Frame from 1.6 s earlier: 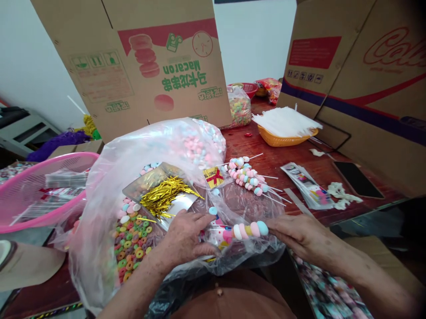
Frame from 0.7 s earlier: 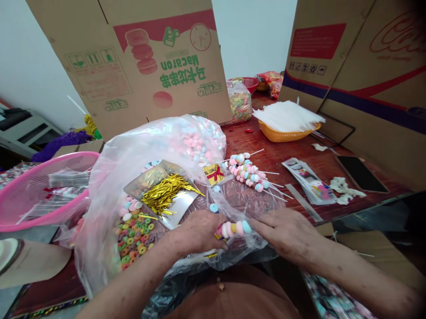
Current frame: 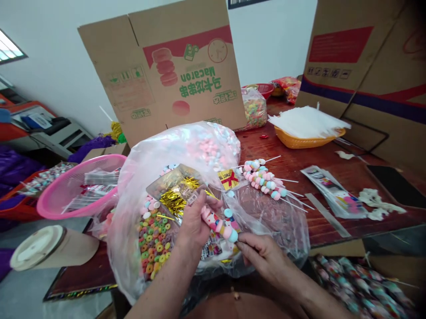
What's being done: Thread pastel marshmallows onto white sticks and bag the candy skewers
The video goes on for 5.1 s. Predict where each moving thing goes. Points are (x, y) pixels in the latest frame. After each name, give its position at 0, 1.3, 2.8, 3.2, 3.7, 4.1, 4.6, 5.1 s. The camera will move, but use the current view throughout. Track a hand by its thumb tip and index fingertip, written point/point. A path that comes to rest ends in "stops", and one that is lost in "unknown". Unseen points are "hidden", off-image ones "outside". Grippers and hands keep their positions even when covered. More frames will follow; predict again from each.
pastel marshmallow skewer: (220, 225) (211, 213) (206, 243) (189, 277) (183, 263) (180, 253) (202, 253) (203, 259)
clear printed candy sleeve: (213, 220) (210, 211) (206, 243) (189, 277) (183, 263) (180, 253) (202, 253) (203, 259)
gold twist tie: hidden hidden hidden hidden hidden (206, 199) (201, 225) (200, 234)
left hand: (203, 191)/(207, 194) (216, 203)/(222, 214) (210, 232)/(217, 228) (211, 241)/(219, 245) (202, 258)/(206, 253) (183, 231)/(187, 237) (208, 228)/(211, 230) (209, 235)/(215, 243)
right hand: (241, 243)/(242, 257) (233, 236)/(228, 244) (215, 226)/(216, 231) (213, 245)/(199, 237) (207, 259)/(216, 267) (214, 199)/(216, 203) (206, 230)/(214, 239) (211, 238)/(213, 241)

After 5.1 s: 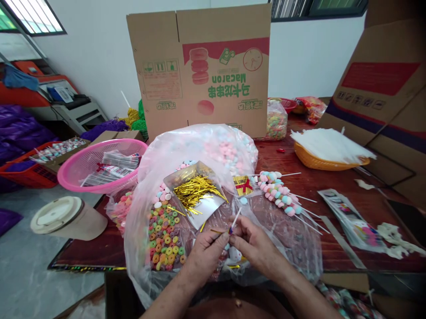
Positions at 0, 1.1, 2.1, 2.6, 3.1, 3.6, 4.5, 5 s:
pastel marshmallow skewer: (220, 257) (209, 263) (231, 249) (230, 254) (251, 211) (213, 226) (213, 197) (420, 262)
clear printed candy sleeve: (220, 257) (209, 263) (231, 249) (230, 254) (251, 211) (213, 226) (213, 197) (420, 262)
gold twist tie: (219, 231) hidden (236, 233) (233, 229) hidden hidden hidden hidden
left hand: (230, 234)/(232, 243) (218, 225)/(221, 231) (239, 236)/(237, 233) (235, 228)/(229, 225) (234, 221)/(234, 221) (187, 198)/(222, 218) (232, 214)/(229, 226) (235, 234)/(233, 235)
right hand: (229, 237)/(231, 241) (235, 241)/(235, 253) (242, 237)/(247, 246) (236, 234)/(238, 243) (256, 220)/(252, 231) (232, 232)/(236, 243) (237, 242)/(241, 257) (366, 245)/(371, 250)

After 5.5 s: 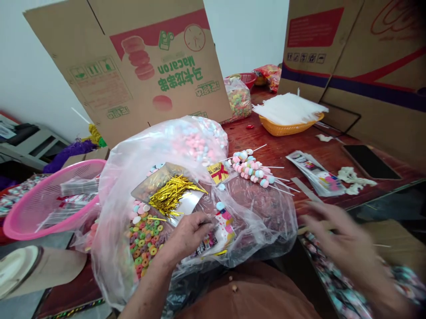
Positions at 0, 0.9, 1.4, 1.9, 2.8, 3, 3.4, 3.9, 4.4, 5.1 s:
pastel marshmallow skewer: hidden (254, 174) (251, 176) (239, 204) (236, 224) (231, 228) (228, 230) (214, 235) (171, 290) (149, 296)
clear printed candy sleeve: (214, 230) (223, 223) (206, 211) (203, 216) (217, 229) (224, 230) (228, 230) (216, 233) (185, 282) (200, 254)
left hand: (213, 226)/(216, 231) (230, 228)/(230, 225) (198, 218)/(203, 223) (191, 217)/(202, 227) (226, 240)/(224, 224) (238, 247)/(234, 231) (236, 253)/(232, 205) (226, 233)/(229, 234) (208, 245)/(206, 260) (200, 270)/(200, 269)

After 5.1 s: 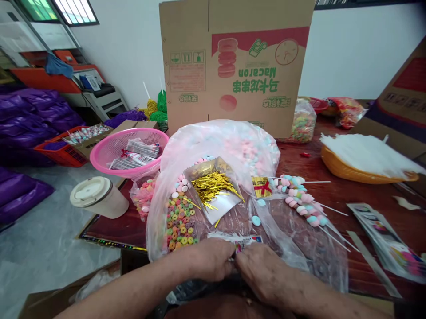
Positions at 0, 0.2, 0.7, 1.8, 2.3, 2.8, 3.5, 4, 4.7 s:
pastel marshmallow skewer: (203, 264) (197, 263) (184, 259) (233, 281) (249, 225) (247, 213) hidden hidden hidden
clear printed candy sleeve: (236, 252) (221, 254) (184, 259) (233, 281) (249, 225) (247, 213) hidden hidden hidden
gold twist tie: hidden hidden (210, 203) (242, 253) hidden hidden hidden hidden hidden
clear printed candy sleeve: hidden hidden hidden hidden hidden hidden (246, 236) (252, 220) (266, 219)
left hand: (234, 267)/(235, 266) (223, 254)/(228, 253) (191, 226)/(192, 228) (245, 255)/(245, 250) (237, 210)/(239, 208) (257, 238)/(254, 256) (249, 228)/(246, 226) unknown
right hand: (238, 270)/(240, 273) (227, 252)/(231, 266) (218, 201)/(217, 206) (245, 261)/(243, 273) (258, 244)/(252, 252) (249, 235)/(249, 258) outside (256, 220)/(255, 221) (272, 230)/(271, 234)

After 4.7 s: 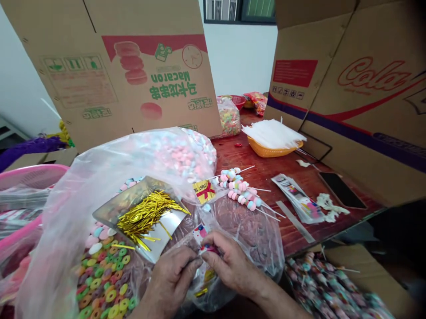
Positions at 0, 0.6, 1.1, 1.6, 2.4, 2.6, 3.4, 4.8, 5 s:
pastel marshmallow skewer: (242, 199) (244, 199) (227, 245) (222, 264) (205, 288) (204, 287) (204, 283) outside outside
clear printed candy sleeve: (201, 241) (195, 241) (190, 252) (199, 272) (206, 283) (205, 281) (206, 277) outside outside
left hand: (198, 262)/(199, 270) (185, 252)/(192, 247) (180, 264)/(190, 258) (209, 285)/(205, 256) outside/(199, 291) (215, 309)/(209, 284) (220, 301)/(209, 278) (193, 283)/(197, 283) (189, 283)/(194, 291)
right hand: (205, 254)/(206, 258) (261, 213)/(254, 213) (268, 246)/(250, 241) (259, 255)/(245, 258) (236, 268)/(234, 276) (232, 273)/(228, 281) (223, 279)/(222, 283) (188, 280)/(190, 287) (196, 251)/(197, 260)

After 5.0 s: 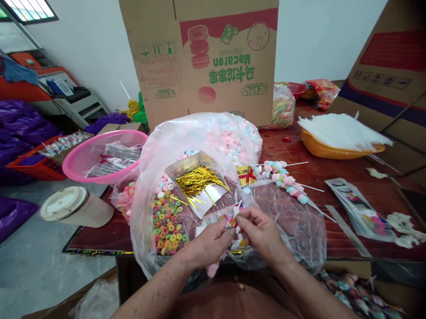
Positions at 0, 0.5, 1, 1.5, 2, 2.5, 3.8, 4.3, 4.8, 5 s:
pastel marshmallow skewer: (220, 251) (198, 251) (178, 252) (206, 232) (218, 247) (220, 250) (227, 259) (226, 261) (228, 222) (239, 243)
clear printed candy sleeve: (220, 251) (221, 248) (178, 252) (206, 232) (218, 247) (220, 250) (227, 259) (226, 261) (228, 222) (239, 243)
gold twist tie: hidden hidden (199, 195) (216, 217) (219, 219) (231, 218) (232, 237) hidden hidden hidden
left hand: (235, 233)/(236, 241) (220, 255)/(221, 255) (180, 221)/(185, 224) (213, 208)/(215, 214) (227, 217)/(230, 218) (229, 217)/(227, 224) (234, 237)/(228, 205) (239, 223)/(229, 226) (210, 201)/(231, 209) (183, 191)/(224, 216)
right hand: (243, 213)/(243, 220) (226, 256)/(227, 258) (205, 195)/(204, 197) (217, 220)/(220, 226) (223, 220)/(229, 233) (238, 218)/(241, 230) (230, 247)/(232, 248) (231, 233)/(233, 241) (239, 228)/(235, 238) (237, 224)/(240, 237)

